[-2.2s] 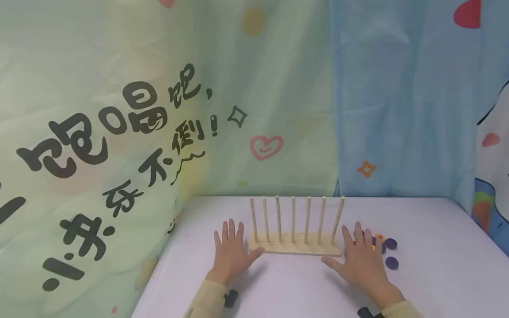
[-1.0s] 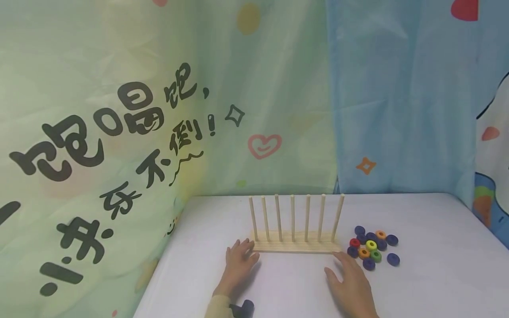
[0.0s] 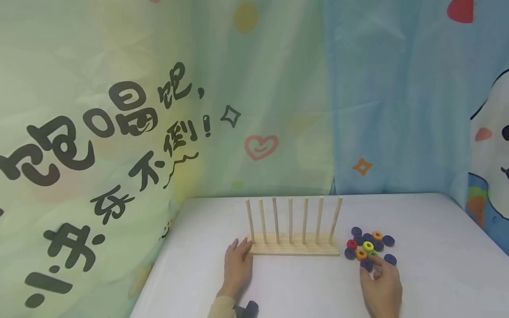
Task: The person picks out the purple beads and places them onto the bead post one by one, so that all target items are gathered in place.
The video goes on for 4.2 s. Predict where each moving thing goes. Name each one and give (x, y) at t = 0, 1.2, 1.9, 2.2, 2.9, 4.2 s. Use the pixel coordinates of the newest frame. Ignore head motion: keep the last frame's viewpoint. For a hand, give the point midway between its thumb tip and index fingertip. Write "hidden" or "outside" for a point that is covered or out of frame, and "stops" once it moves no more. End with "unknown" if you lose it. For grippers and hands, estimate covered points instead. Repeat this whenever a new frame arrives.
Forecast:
purple bead: (367, 264) (359, 265) (339, 262) (334, 262) (317, 266) (294, 276)
right hand: (371, 259) (361, 261) (343, 257) (337, 257) (320, 262) (298, 272)

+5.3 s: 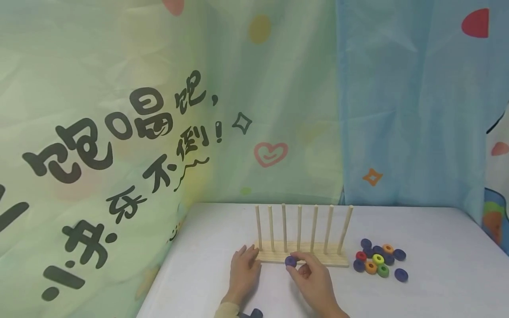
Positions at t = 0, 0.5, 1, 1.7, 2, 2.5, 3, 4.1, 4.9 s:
purple bead: (291, 261) (282, 249) (279, 243) (272, 231) (267, 227) (268, 214) (259, 206) (262, 246) (262, 246)
right hand: (294, 258) (285, 246) (283, 239) (277, 228) (272, 224) (274, 211) (265, 204) (263, 204) (267, 205)

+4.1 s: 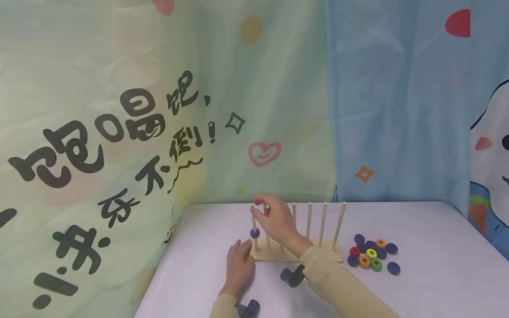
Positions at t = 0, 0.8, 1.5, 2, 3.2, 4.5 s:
right hand: (258, 203) (263, 204) (278, 221) (290, 244) (321, 262) (361, 255)

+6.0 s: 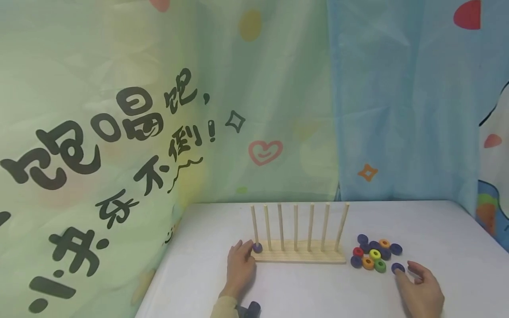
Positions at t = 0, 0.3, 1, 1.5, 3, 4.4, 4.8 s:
purple bead: (398, 269) (399, 269) (399, 269) (400, 269) (379, 264) (340, 267) (331, 270)
right hand: (409, 263) (405, 264) (401, 266) (404, 265) (383, 260) (343, 263) (334, 266)

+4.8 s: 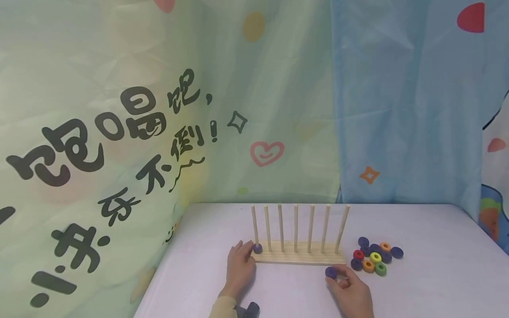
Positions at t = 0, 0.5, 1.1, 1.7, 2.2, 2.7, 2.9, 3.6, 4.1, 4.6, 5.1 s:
purple bead: (331, 273) (318, 278) (306, 280) (296, 277) (288, 270) (288, 252) (287, 249) (284, 235) (281, 227) (276, 221) (266, 214)
right hand: (334, 269) (320, 273) (309, 276) (300, 272) (292, 265) (291, 249) (290, 246) (286, 233) (284, 226) (279, 220) (271, 213)

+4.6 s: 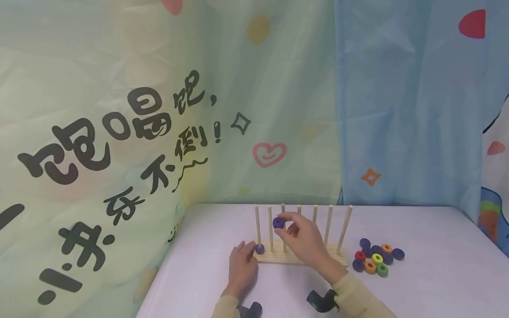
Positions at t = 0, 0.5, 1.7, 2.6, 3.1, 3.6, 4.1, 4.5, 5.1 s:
purple bead: (278, 223) (268, 215) (260, 204) (257, 208) (259, 244) stops
right hand: (282, 222) (274, 214) (265, 202) (261, 207) (264, 207) (270, 214) (286, 237) (300, 252) (315, 263)

